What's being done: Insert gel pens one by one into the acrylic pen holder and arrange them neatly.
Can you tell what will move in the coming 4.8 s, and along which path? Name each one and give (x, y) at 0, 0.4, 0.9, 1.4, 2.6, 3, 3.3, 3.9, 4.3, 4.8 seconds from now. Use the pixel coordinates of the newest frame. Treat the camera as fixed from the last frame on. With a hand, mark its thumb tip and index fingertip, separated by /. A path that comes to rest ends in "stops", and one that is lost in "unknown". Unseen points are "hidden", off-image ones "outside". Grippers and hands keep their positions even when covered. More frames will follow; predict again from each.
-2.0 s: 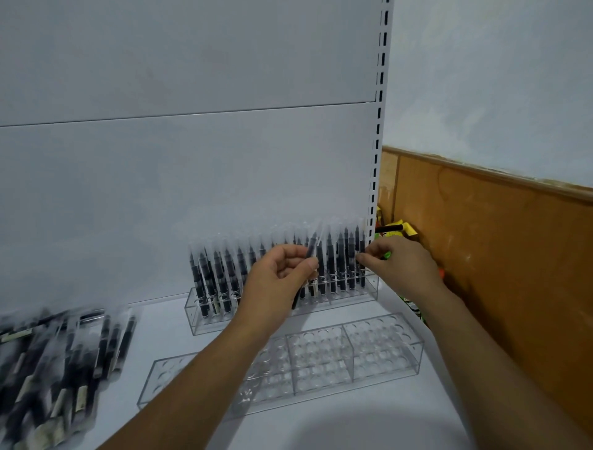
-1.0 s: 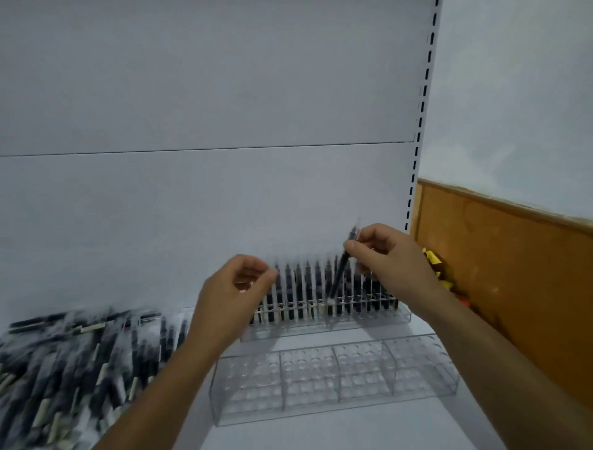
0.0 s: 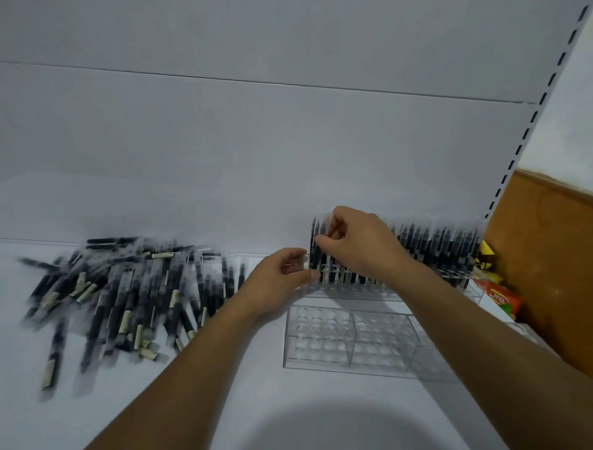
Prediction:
black gel pen: hidden hidden hidden hidden hidden (146, 278) (145, 281) (220, 218) (372, 210) (340, 228)
black gel pen: (54, 356) (54, 356) (54, 356) (54, 356) (52, 349) (61, 314) (87, 324) (164, 270) (293, 228) (303, 234)
black gel pen: hidden hidden hidden hidden hidden hidden hidden (151, 258) (278, 223) (288, 236)
left hand: (317, 270)/(307, 250) (317, 270)/(307, 248) (317, 272)/(307, 250) (245, 250)/(254, 231) (66, 339)/(52, 313) (58, 336)/(63, 330) (105, 330)/(87, 326) (162, 271)/(170, 261) (286, 229)/(291, 220) (294, 245)/(299, 233)
right hand: (316, 233)/(330, 237) (311, 233)/(319, 234) (312, 243)/(324, 246) (243, 271)/(251, 279) (146, 321)/(130, 302) (162, 306)/(152, 293) (155, 308)/(149, 305) (210, 246)/(214, 242) (362, 224)/(360, 223) (333, 233)/(335, 234)

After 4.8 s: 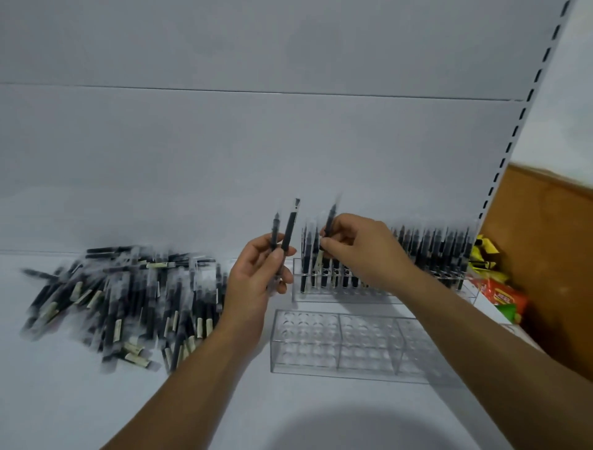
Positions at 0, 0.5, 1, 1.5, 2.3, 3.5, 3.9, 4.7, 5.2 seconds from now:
black gel pen: (327, 232) (316, 255) (316, 259) hidden hidden hidden hidden hidden hidden
black gel pen: (286, 239) (290, 243) (295, 240) (305, 256) (332, 236) hidden hidden hidden hidden
black gel pen: (274, 241) (278, 245) (281, 245) (288, 248) (282, 256) (332, 225) (352, 236) (350, 261) hidden
left hand: (281, 250)/(285, 238) (284, 253)/(289, 239) (287, 255)/(292, 240) (291, 256)/(298, 246) (255, 237)/(291, 242) (302, 259)/(301, 246) (315, 275)/(304, 249) (311, 268)/(302, 249) (119, 268)/(112, 258)
right hand: (320, 237)/(323, 238) (310, 252)/(322, 256) (310, 261)/(326, 269) (310, 258)/(306, 238) (323, 241)/(334, 245) (340, 213)/(338, 217) (349, 216)/(357, 222) (336, 252)/(356, 266) (123, 352)/(146, 313)

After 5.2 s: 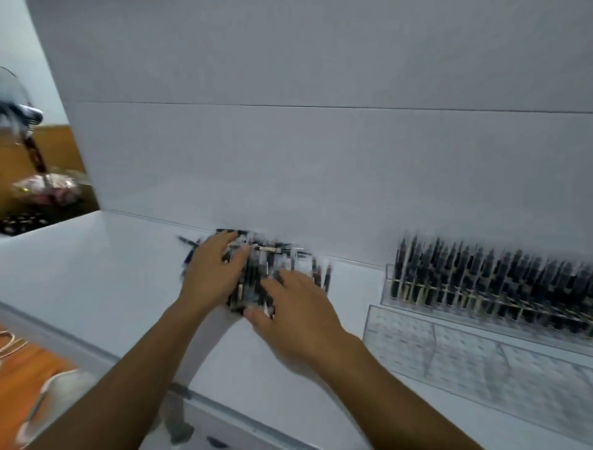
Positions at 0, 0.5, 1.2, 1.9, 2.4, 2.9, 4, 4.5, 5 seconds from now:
black gel pen: hidden hidden hidden (267, 291) (268, 284) (322, 232) (467, 251) (451, 271) (448, 273)
black gel pen: hidden hidden hidden hidden (215, 250) (281, 234) (427, 240) (435, 246) (440, 247)
black gel pen: hidden hidden hidden hidden (211, 248) (276, 229) (421, 235) (429, 239) (433, 243)
left hand: (247, 244)/(241, 236) (214, 267)/(209, 255) (199, 259)/(204, 252) (220, 254)/(201, 266) (221, 251)/(227, 257) (279, 243)/(288, 244) (423, 248)/(434, 245) (430, 252)/(441, 251) (434, 257)/(444, 256)
right hand: (248, 306)/(261, 282) (257, 305)/(260, 287) (267, 296)/(263, 284) (276, 282)/(262, 273) (272, 276)/(266, 270) (319, 232)/(325, 211) (467, 241)/(474, 243) (446, 262)/(458, 264) (442, 268)/(454, 278)

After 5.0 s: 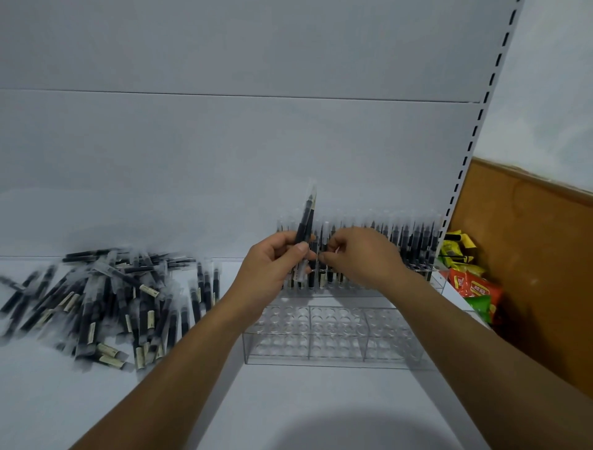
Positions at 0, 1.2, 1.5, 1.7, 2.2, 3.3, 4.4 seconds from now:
black gel pen: (309, 232) (364, 206) (344, 225) (335, 242) (334, 255) hidden hidden
black gel pen: (302, 229) (305, 233) (305, 233) (306, 233) (307, 234) (323, 232) (343, 257)
left hand: (304, 242)/(313, 239) (305, 246)/(318, 242) (306, 246)/(318, 242) (307, 247)/(319, 243) (307, 248)/(320, 244) (314, 246)/(327, 242) (343, 286)/(335, 263)
right hand: (318, 251)/(329, 257) (355, 213)/(349, 213) (339, 222)/(342, 236) (331, 241)/(338, 256) (326, 250)/(345, 261) (324, 236)/(334, 240) (336, 245)/(350, 252)

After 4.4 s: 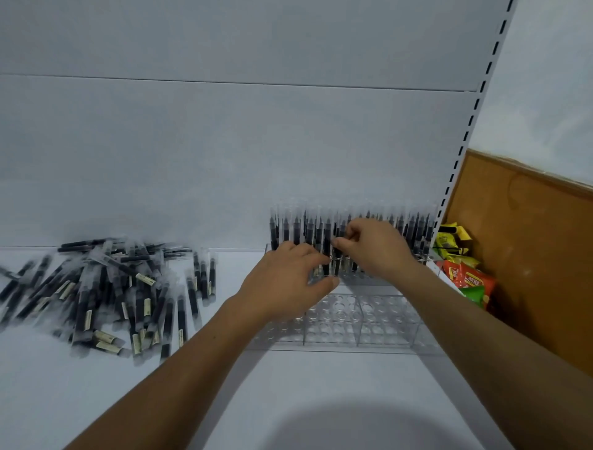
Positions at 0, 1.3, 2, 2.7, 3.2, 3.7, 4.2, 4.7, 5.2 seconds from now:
black gel pen: hidden hidden hidden hidden (146, 291) (138, 292) (125, 272) (288, 204) (400, 205)
black gel pen: hidden hidden hidden hidden (18, 285) (20, 271) (30, 236) (230, 187) (349, 206)
black gel pen: hidden hidden hidden hidden hidden hidden (8, 239) (213, 189) (331, 207)
left hand: (338, 274)/(330, 253) (83, 303)/(82, 288) (44, 286)/(43, 300) (7, 274)/outside (22, 284)/outside (22, 272)/(11, 292) (19, 248)/(40, 254) (216, 207)/(235, 213) (331, 223)/(343, 234)
right hand: (332, 235)/(346, 241) (116, 337)/(132, 301) (141, 321)/(134, 306) (158, 303)/(138, 301) (157, 302)/(127, 301) (136, 300)/(123, 293) (142, 293)/(115, 281) (291, 221)/(289, 200) (394, 206)/(397, 203)

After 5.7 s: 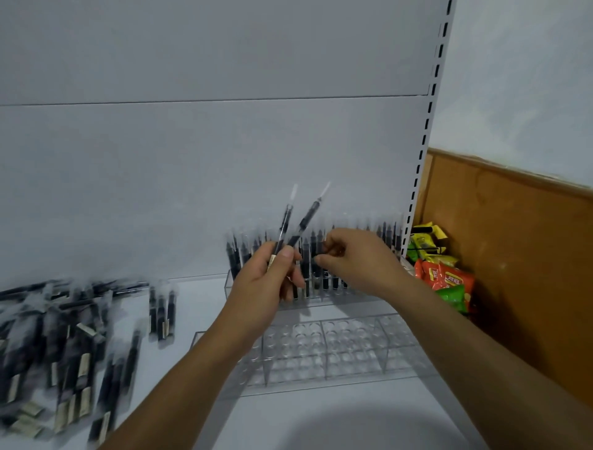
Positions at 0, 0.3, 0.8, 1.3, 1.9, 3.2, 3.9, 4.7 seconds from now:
black gel pen: (303, 225) (303, 227) (311, 227) (350, 217) (337, 238) hidden hidden hidden
black gel pen: (284, 227) (284, 229) (289, 232) (291, 233) (293, 237) (347, 231) (346, 264) hidden
left hand: (287, 246)/(303, 258) (289, 247)/(303, 260) (293, 249)/(308, 263) (294, 247)/(309, 255) (296, 249)/(312, 258) (324, 287)/(317, 266) (327, 289)/(320, 280) (119, 335)/(122, 342)
right hand: (313, 252)/(323, 253) (311, 254)/(327, 261) (319, 226)/(315, 238) (357, 200)/(355, 209) (332, 220)/(340, 226) (347, 214)/(350, 218) (335, 252)/(358, 267) (133, 312)/(162, 315)

